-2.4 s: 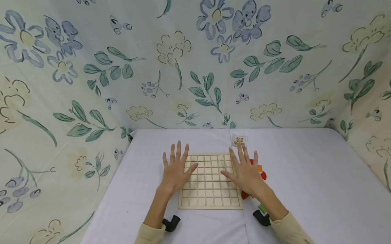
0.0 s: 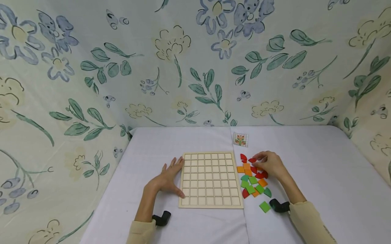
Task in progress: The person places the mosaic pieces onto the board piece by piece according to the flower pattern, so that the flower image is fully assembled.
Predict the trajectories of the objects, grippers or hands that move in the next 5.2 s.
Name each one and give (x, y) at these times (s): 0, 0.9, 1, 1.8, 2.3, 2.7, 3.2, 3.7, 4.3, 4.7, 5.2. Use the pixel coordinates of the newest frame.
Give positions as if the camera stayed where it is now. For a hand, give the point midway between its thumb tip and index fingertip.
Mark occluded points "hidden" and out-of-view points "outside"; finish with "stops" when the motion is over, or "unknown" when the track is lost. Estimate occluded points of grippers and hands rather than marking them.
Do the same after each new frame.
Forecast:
red quarter-circle mosaic piece: (252, 160) (232, 160) (228, 160) (216, 163) stops
right hand: (257, 162) (236, 160) (232, 161) (221, 163) (221, 162) (221, 162) (220, 163) (223, 162) (250, 159) (257, 162) (252, 162)

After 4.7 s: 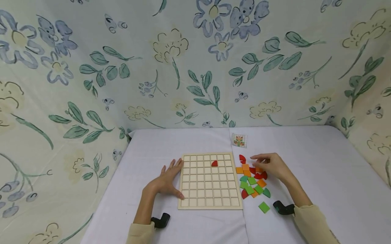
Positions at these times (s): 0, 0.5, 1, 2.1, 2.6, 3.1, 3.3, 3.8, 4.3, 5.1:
red triangle mosaic piece: (244, 162) (244, 162) (244, 162) (243, 162) (244, 161) (242, 159) (236, 159) (216, 161) (207, 163) (207, 163)
right hand: (255, 162) (251, 162) (248, 162) (247, 163) (248, 163) (246, 160) (240, 161) (220, 163) (211, 165) (211, 164)

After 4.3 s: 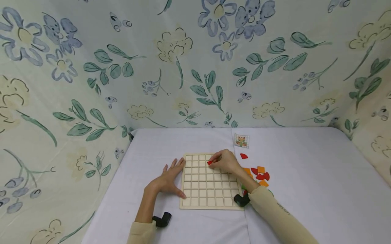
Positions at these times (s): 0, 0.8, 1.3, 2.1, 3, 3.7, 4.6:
right hand: (213, 165) (213, 164) (213, 164) (236, 156) (249, 156) (246, 158) (245, 158)

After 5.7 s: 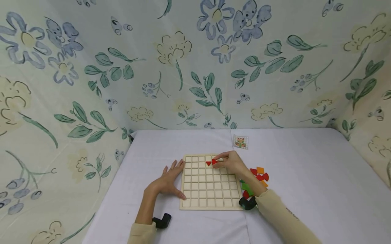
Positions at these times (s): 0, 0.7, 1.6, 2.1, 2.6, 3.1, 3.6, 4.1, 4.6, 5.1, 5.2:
red quarter-circle mosaic piece: (214, 162) (203, 164) stops
right hand: (217, 163) (205, 166) (205, 166) (205, 166) (223, 163) (246, 166) (250, 171) stops

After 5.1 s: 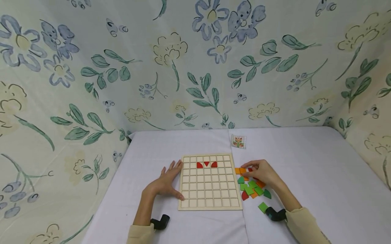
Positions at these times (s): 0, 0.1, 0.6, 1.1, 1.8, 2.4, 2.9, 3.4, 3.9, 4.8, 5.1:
orange square mosaic piece: (243, 171) (242, 171) (242, 171) (243, 170) (244, 168) (245, 166) (244, 166) (244, 166) (236, 163) (216, 170) (216, 170)
right hand: (246, 172) (245, 171) (245, 171) (245, 171) (249, 170) (251, 168) (249, 168) (248, 167) (239, 164) (220, 171) (219, 172)

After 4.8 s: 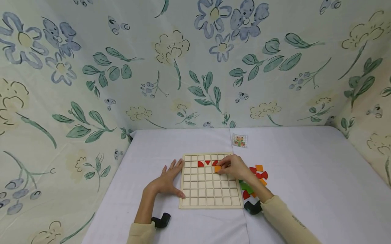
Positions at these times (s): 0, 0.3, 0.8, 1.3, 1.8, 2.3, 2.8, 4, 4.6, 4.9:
orange square mosaic piece: (260, 167) (260, 167) (260, 167) (260, 167) (260, 167) (260, 167) (260, 167) (258, 165) (244, 162) (229, 165)
right hand: (221, 170) (220, 171) (221, 170) (220, 171) (221, 169) (244, 162) (263, 165) (262, 168) (248, 164) (232, 166)

